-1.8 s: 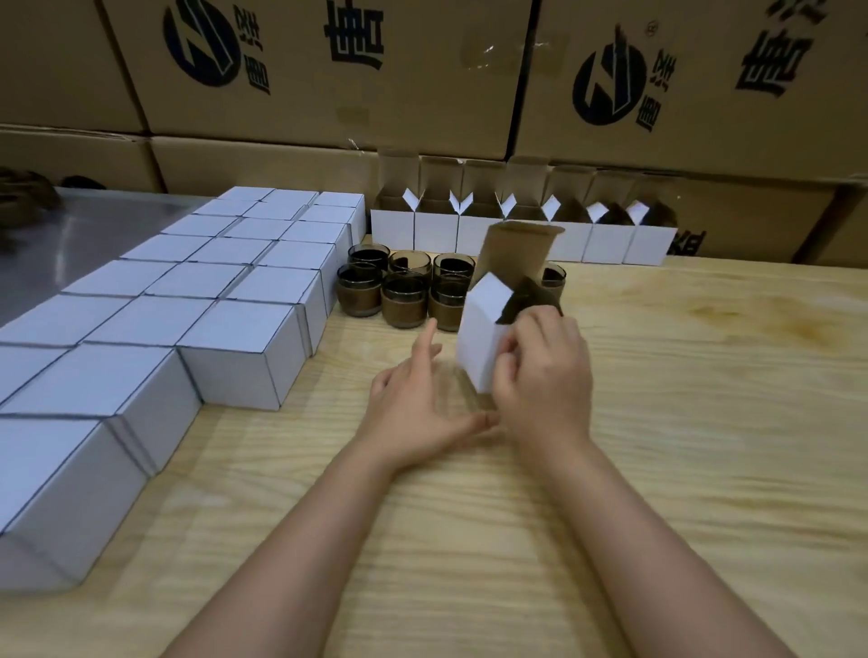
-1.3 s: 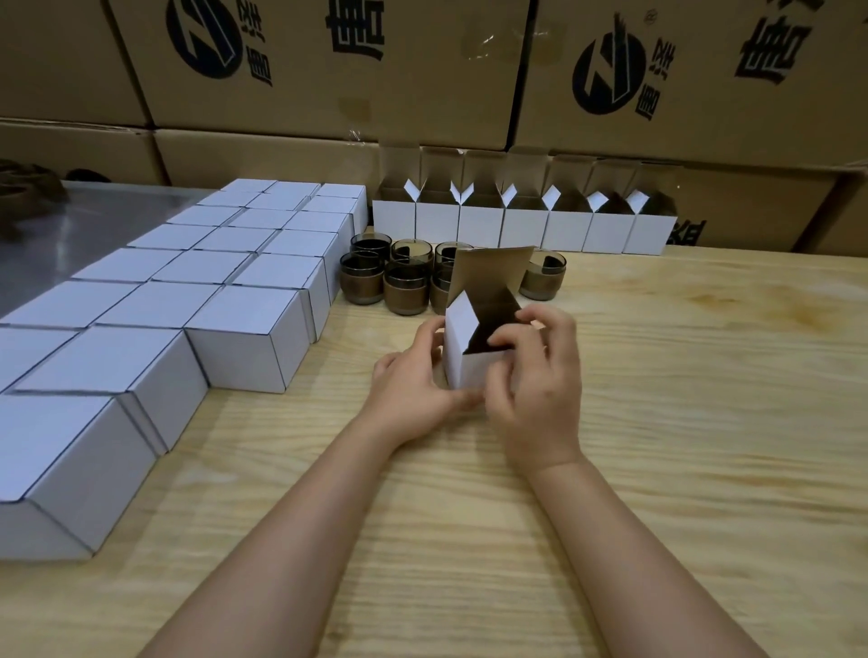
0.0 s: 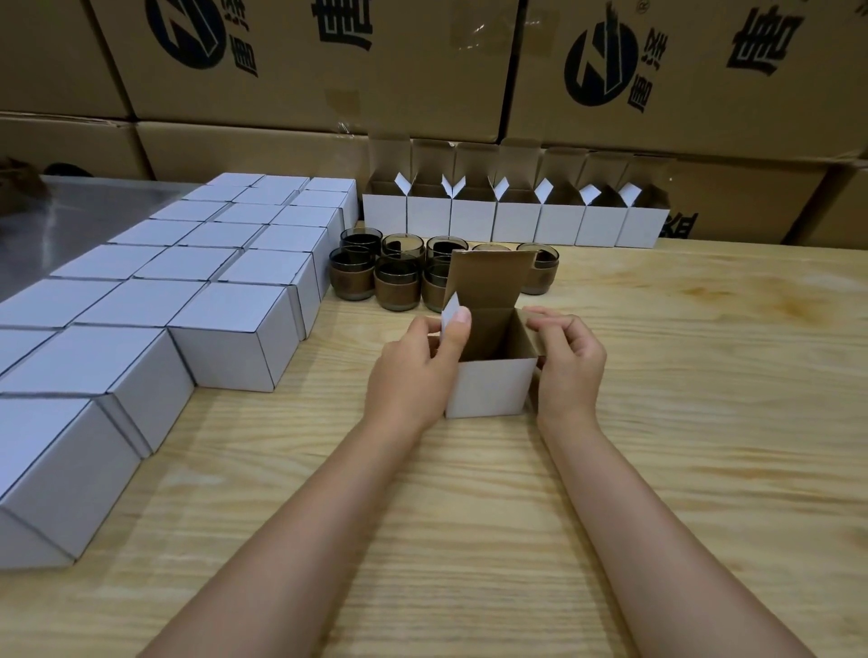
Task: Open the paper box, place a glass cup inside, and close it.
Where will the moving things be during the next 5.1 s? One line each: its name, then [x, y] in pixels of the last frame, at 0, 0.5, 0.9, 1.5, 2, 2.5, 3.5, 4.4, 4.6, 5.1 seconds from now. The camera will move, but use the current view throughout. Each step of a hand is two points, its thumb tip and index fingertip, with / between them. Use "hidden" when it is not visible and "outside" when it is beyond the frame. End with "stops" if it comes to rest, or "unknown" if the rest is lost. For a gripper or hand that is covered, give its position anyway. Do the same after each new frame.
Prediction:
glass cup with brown sleeve: [538, 269] [538, 269] [538, 269] [538, 269] [525, 265] [536, 281] [479, 353] stops
left hand: [462, 311]/[457, 347] [416, 348]/[447, 302] [434, 342]/[449, 302] [490, 380]/[449, 300] [487, 378]/[449, 298] [487, 377]/[449, 298] [481, 377]/[448, 303] [488, 376]/[451, 296] [490, 373]/[445, 286] [483, 364]/[471, 329]
right hand: [534, 326]/[525, 325] [545, 342]/[528, 330] [540, 348]/[531, 340] [565, 291]/[560, 261] [534, 264]/[538, 254] [524, 256]/[538, 257] [437, 338]/[468, 302] [551, 319]/[545, 298] [517, 324]/[512, 299] [509, 327]/[512, 288]

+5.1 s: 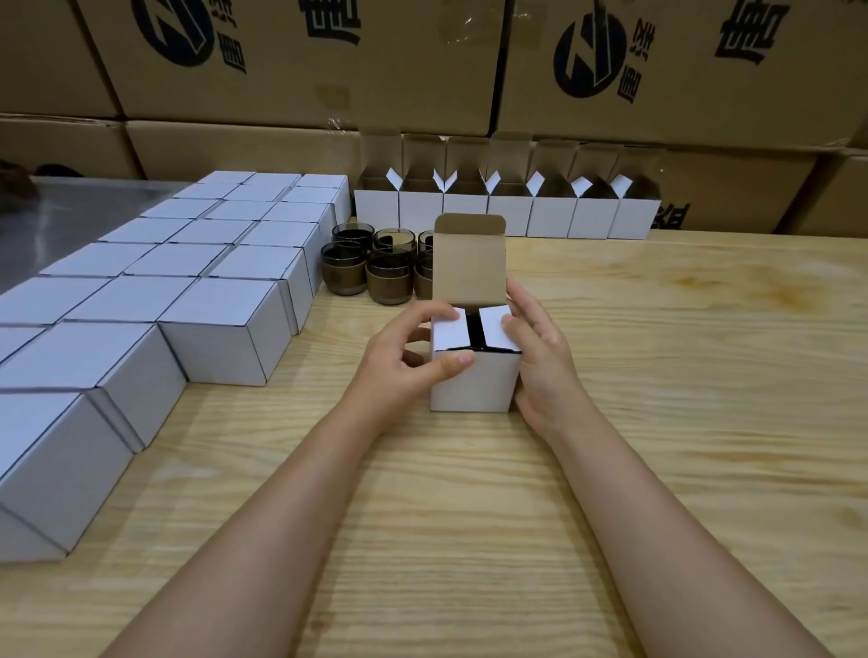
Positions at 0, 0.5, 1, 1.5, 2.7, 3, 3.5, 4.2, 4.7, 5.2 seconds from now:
white paper box: [473, 362] [474, 360] [473, 358] [470, 357] [448, 346] [317, 379] [209, 373] [186, 384] stops
left hand: [472, 352]/[461, 318] [470, 348]/[457, 304] [466, 353]/[417, 321] [444, 328]/[425, 329] [494, 374]/[449, 348] [350, 397]/[318, 385] [232, 384]/[208, 358] [430, 379]/[425, 328] [444, 365]/[421, 335] [444, 391]/[425, 389]
right hand: [500, 317]/[502, 278] [496, 316]/[492, 298] [489, 342]/[491, 323] [484, 346]/[488, 326] [478, 332]/[463, 301] [482, 331]/[461, 314] [477, 336]/[462, 319] [484, 332]/[466, 319] [488, 240]/[469, 256] [412, 191]/[423, 190]

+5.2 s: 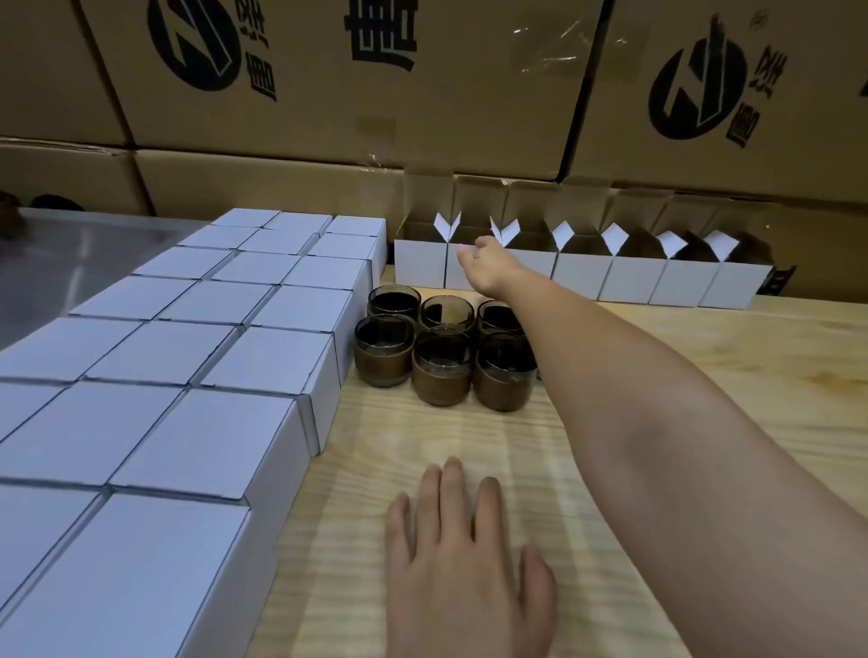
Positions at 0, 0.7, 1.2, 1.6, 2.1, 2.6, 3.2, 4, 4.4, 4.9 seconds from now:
white paper box: [469, 258] [557, 205] [578, 491] [580, 521] [582, 527] [572, 539] [580, 548] [601, 571] [601, 574] [595, 570]
glass cup with brown sleeve: [562, 352] [562, 352] [562, 352] [562, 352] [562, 352] [562, 352] [562, 352] [565, 346] [574, 358] [669, 355]
left hand: [530, 575]/[490, 542] [530, 527]/[484, 453] [600, 570]/[453, 404] [597, 580]/[514, 451] [603, 581]/[523, 461] [490, 480]/[505, 480] [492, 487]/[532, 430] [618, 592]/[533, 429] [622, 599]/[532, 427] [613, 582]/[531, 425]
right hand: [466, 245]/[476, 241] [579, 236]/[562, 250] [621, 516]/[618, 526] [636, 525]/[612, 506] [650, 451]/[643, 448] [641, 473]/[628, 446] [656, 496]/[590, 426] [565, 342]/[572, 316] [554, 348]/[564, 364] [655, 316]/[677, 337]

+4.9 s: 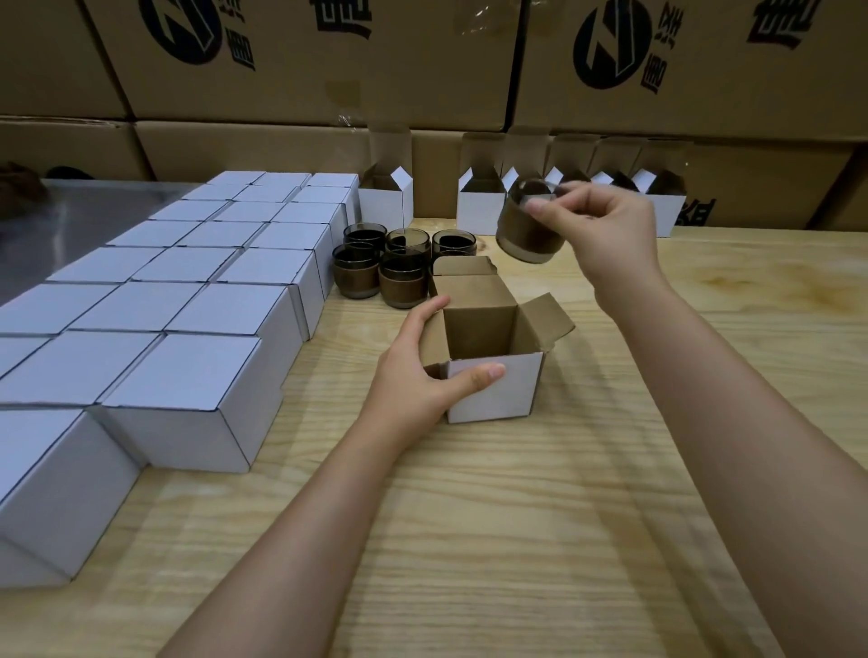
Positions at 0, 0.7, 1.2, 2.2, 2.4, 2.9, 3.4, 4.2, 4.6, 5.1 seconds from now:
white paper box: [491, 369] [490, 374] [487, 375] [486, 369] [485, 368] [480, 362] [480, 363] [480, 352] stops
glass cup with brown sleeve: [532, 221] [480, 323] [475, 342] [477, 337] [477, 337] [477, 337] hidden hidden hidden hidden
left hand: [499, 370]/[454, 290] [499, 370]/[450, 293] [496, 370]/[455, 292] [499, 373]/[418, 313] [489, 370]/[418, 330] [481, 358]/[473, 317] [485, 355]/[468, 306] [450, 325]/[446, 334] stops
right hand: [531, 203]/[543, 214] [464, 324]/[494, 336] [459, 340]/[492, 364] [508, 323]/[487, 312] [507, 322]/[485, 312] [504, 321]/[487, 304] [511, 315]/[507, 298] [512, 314]/[515, 304] stops

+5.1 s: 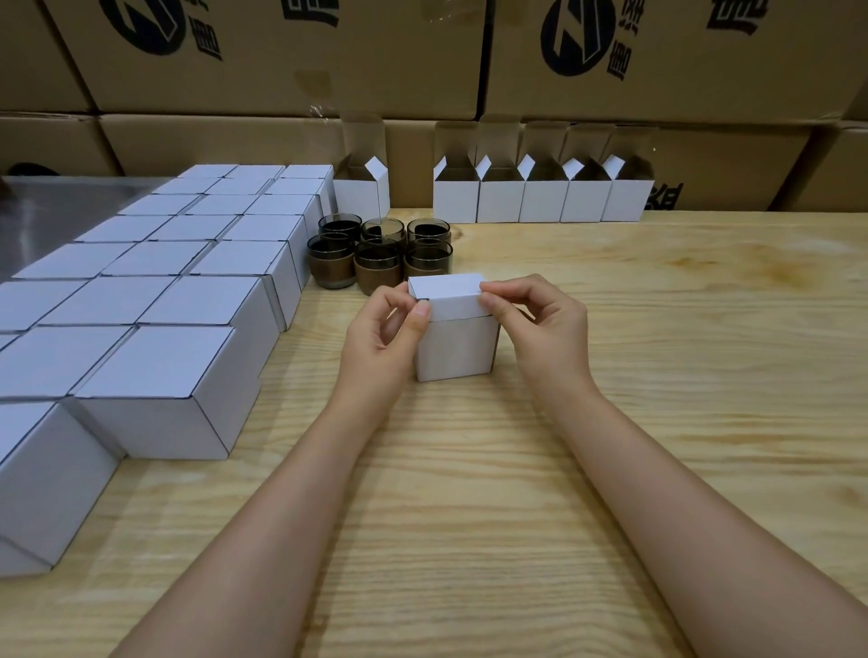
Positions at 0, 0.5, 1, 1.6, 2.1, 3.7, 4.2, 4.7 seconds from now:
white paper box: [454, 330] [453, 326] [452, 324] [451, 320] [451, 318] hidden hidden [136, 472]
left hand: [424, 307]/[421, 319] [422, 303]/[419, 312] [421, 298]/[423, 303] [433, 305]/[442, 319] [418, 301]/[434, 296] [555, 379]/[528, 344] [495, 381]/[471, 345] [433, 319]/[433, 310]
right hand: [483, 298]/[485, 289] [482, 298]/[481, 291] [481, 296]/[479, 289] [480, 297]/[476, 316] [494, 297]/[484, 316] unknown

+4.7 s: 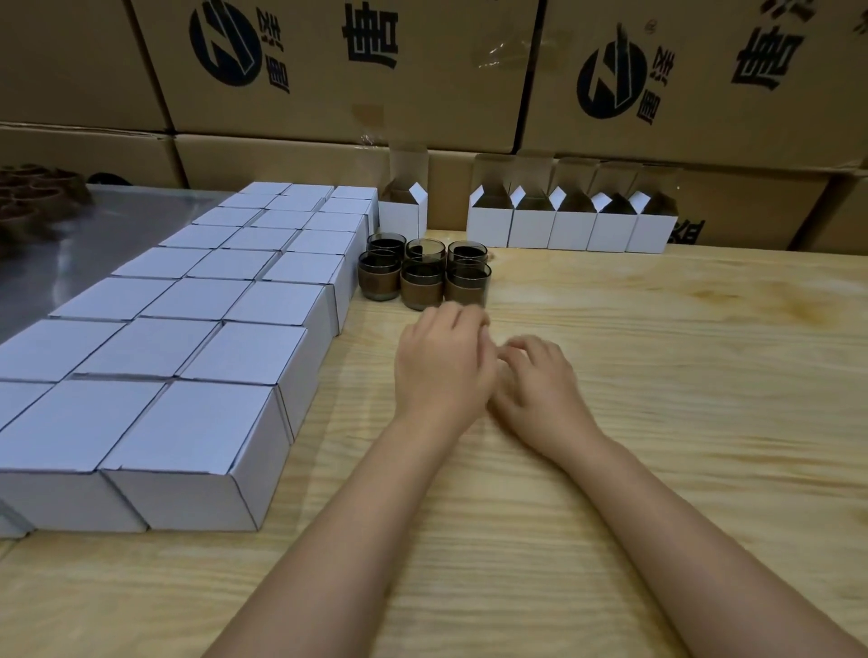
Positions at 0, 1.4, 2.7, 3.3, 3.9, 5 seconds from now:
white paper box: [403, 213] [401, 212] [477, 332] [474, 338] [476, 345] [490, 363]
left hand: [483, 332]/[481, 324] [457, 382]/[443, 384] [505, 365]/[426, 293] [494, 360]/[439, 289] [457, 307]/[460, 332] [498, 371]/[452, 293]
right hand: [492, 376]/[498, 359] [396, 212]/[412, 210] [506, 311]/[488, 358] [487, 290]/[485, 288] [530, 334]/[506, 294] [538, 329]/[505, 309]

